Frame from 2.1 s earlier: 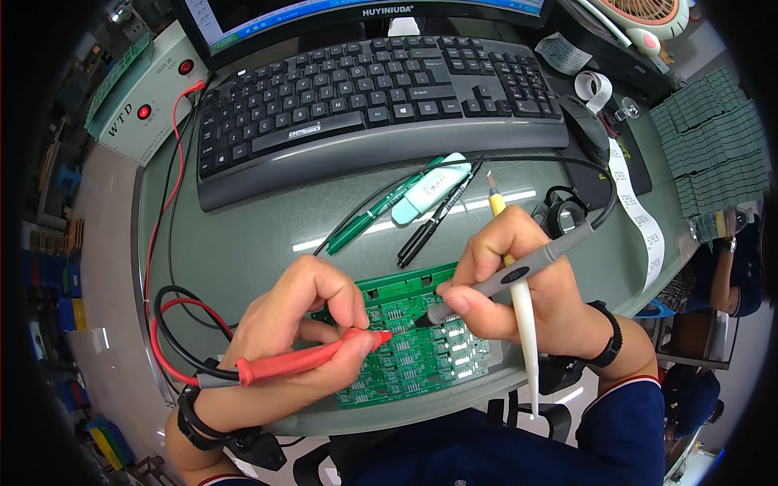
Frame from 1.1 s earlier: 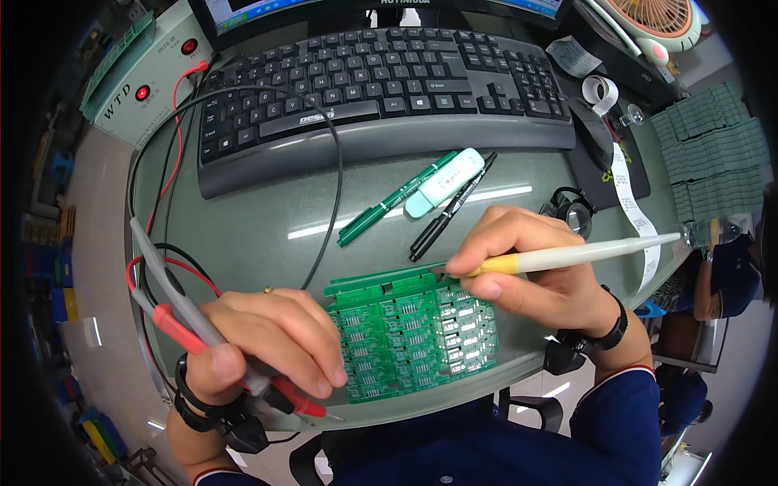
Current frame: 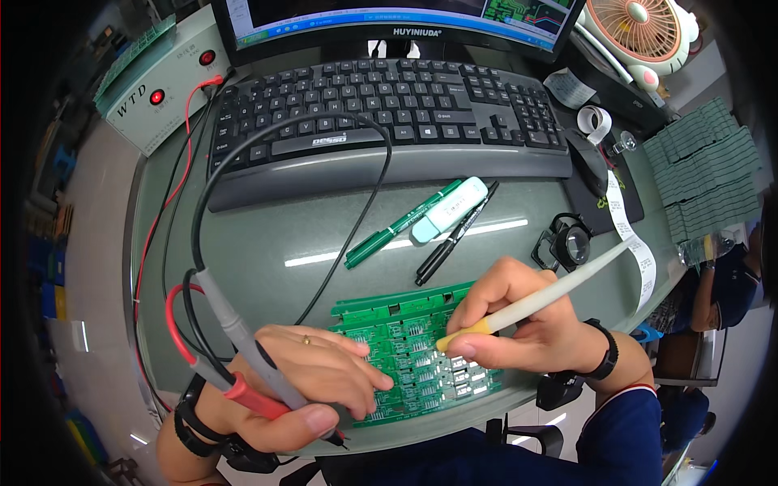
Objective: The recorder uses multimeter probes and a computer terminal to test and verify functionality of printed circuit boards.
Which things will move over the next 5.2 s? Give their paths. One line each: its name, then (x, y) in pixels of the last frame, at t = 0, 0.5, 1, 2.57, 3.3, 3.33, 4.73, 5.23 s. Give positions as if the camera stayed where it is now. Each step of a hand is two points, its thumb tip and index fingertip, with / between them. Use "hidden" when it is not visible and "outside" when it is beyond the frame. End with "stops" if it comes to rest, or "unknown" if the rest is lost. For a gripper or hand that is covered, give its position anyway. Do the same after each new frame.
red multimeter probe: (277, 411) (281, 418) (280, 419) (286, 421) (287, 419) (287, 420) (292, 422) (294, 424)
gray multimeter probe: (258, 358) (255, 367) (255, 367) (260, 374) (261, 370) (260, 371) (266, 375) (269, 378)
white and yellow craft knife: (535, 303) (534, 319) (532, 322) (533, 335) (536, 341) (536, 340) (542, 344) (532, 353)
left hand: (329, 414)/(356, 419) (337, 421)/(357, 417) (336, 420)/(357, 418) (344, 427)/(357, 416) (346, 425)/(358, 417) (346, 424)/(357, 416) (350, 421)/(359, 418) (353, 424)/(357, 418)
right hand: (453, 354)/(471, 326) (439, 351)/(467, 330) (437, 350)/(468, 331) (438, 356)/(472, 334) (438, 352)/(476, 338) (438, 351)/(476, 337) (445, 344)/(484, 338) (448, 363)/(473, 344)

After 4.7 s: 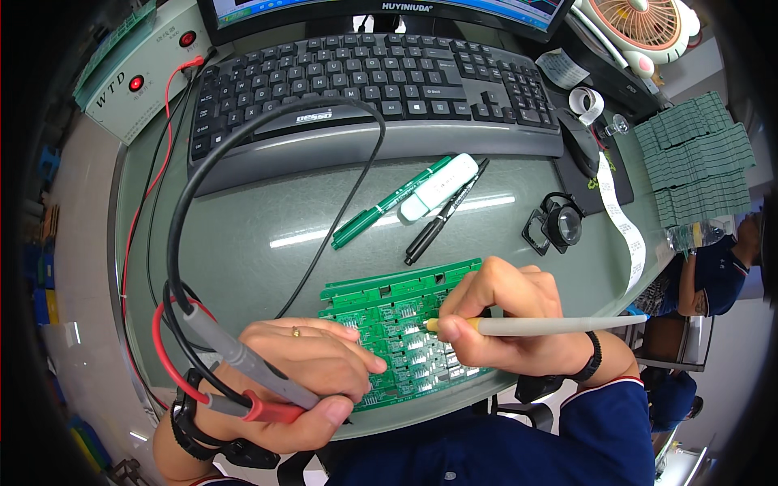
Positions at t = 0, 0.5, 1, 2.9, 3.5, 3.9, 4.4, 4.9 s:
red multimeter probe: (286, 413) (287, 415) (289, 418) (290, 416) (288, 412) (275, 397) (302, 335) (310, 344)
gray multimeter probe: (255, 366) (259, 368) (258, 371) (250, 370) (256, 367) (252, 337) (517, 255) (515, 258)
white and yellow craft knife: (535, 326) (525, 334) (521, 335) (533, 338) (535, 344) (534, 309) (552, 285) (534, 286)
left hand: (344, 409)/(352, 404) (347, 412)/(350, 404) (349, 412)/(352, 404) (349, 415)/(353, 401) (353, 411)/(350, 404) (352, 395)/(351, 404) (374, 334)/(353, 326) (381, 340)/(352, 312)
right hand: (436, 326)/(476, 319) (439, 345)/(465, 326) (439, 349)/(461, 329) (442, 326)/(480, 321) (446, 348)/(457, 326) (462, 340)/(441, 306) (475, 286)/(492, 260) (465, 285)/(489, 265)

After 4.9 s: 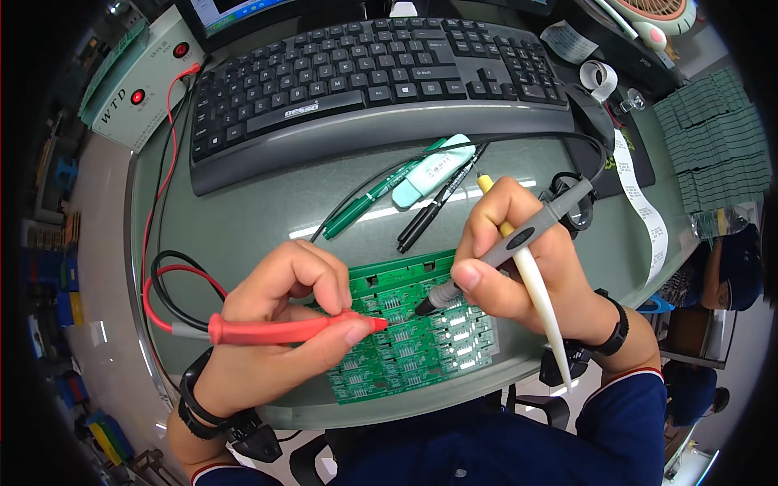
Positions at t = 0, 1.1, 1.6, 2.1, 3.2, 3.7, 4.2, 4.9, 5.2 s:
red multimeter probe: (292, 332) (269, 334) (276, 332) (277, 335) (275, 334) (287, 357) (180, 312) (232, 328) (251, 344)
gray multimeter probe: (511, 245) (519, 276) (518, 274) (518, 274) (519, 275) (474, 266) (148, 279) (224, 263) (252, 304)
white and yellow craft knife: (531, 277) (527, 298) (527, 296) (528, 297) (527, 297) (489, 312) (409, 196) (570, 226) (489, 315)
green marker pen: (382, 188) (382, 188) (382, 188) (382, 188) (382, 188) (374, 196) (367, 204) (398, 191) (455, 250)
green marker cap: hidden hidden hidden hidden hidden hidden hidden (301, 320) (333, 325)
left hand: (364, 330)/(333, 302) (342, 325)/(298, 277) (345, 328)/(302, 280) (349, 328)/(304, 281) (346, 324)/(300, 281) (358, 357)/(349, 258) (151, 245)/(204, 277) (268, 284)/(324, 275) (313, 322)/(322, 355)
right hand: (454, 274)/(483, 253) (446, 305)/(478, 285) (446, 299)/(480, 282) (446, 301)/(480, 281) (447, 300)/(484, 268) (395, 333)/(418, 282) (394, 189)/(376, 171) (390, 216)/(383, 94) (361, 338)/(375, 286)

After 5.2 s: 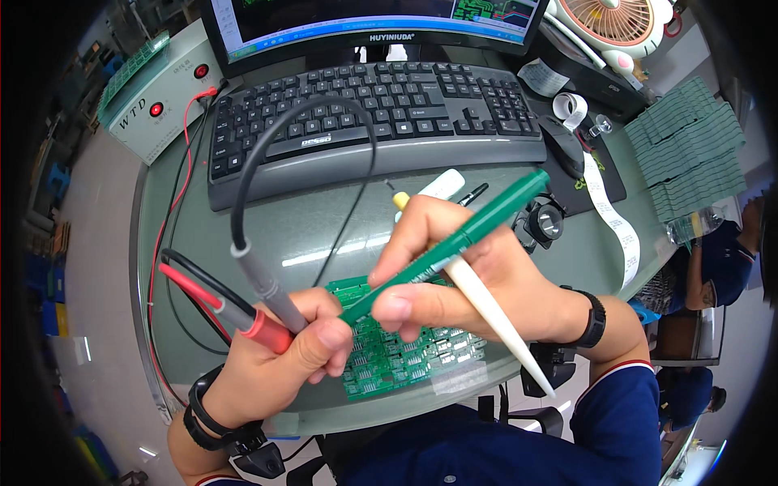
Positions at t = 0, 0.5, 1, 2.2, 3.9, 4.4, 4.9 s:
red multimeter probe: (275, 338) (261, 301) (263, 305) (264, 306) (265, 308) (263, 305) (284, 331)
gray multimeter probe: (277, 301) (256, 250) (263, 254) (264, 255) (266, 257) (269, 251) (304, 285)
white and yellow craft knife: (477, 292) (489, 301) (480, 310) (482, 307) (482, 307) (504, 279) (490, 307)
green marker pen: (447, 248) (497, 281) (489, 285) (491, 282) (491, 280) (497, 249) (457, 250)
green marker cap: (353, 313) (318, 285) (326, 293) (327, 294) (328, 295) (327, 289) (361, 324)
left hand: (334, 313)/(337, 349) (304, 266)/(305, 330) (313, 280)/(310, 335) (315, 281)/(314, 335) (316, 283)/(316, 337) (317, 286)/(322, 333) (340, 328)/(351, 363)
right hand: (382, 314)/(389, 278) (427, 314)/(445, 296) (419, 317)/(441, 299) (422, 315)/(443, 296) (421, 314)/(441, 296) (436, 281)/(451, 271) (394, 291)/(407, 281)

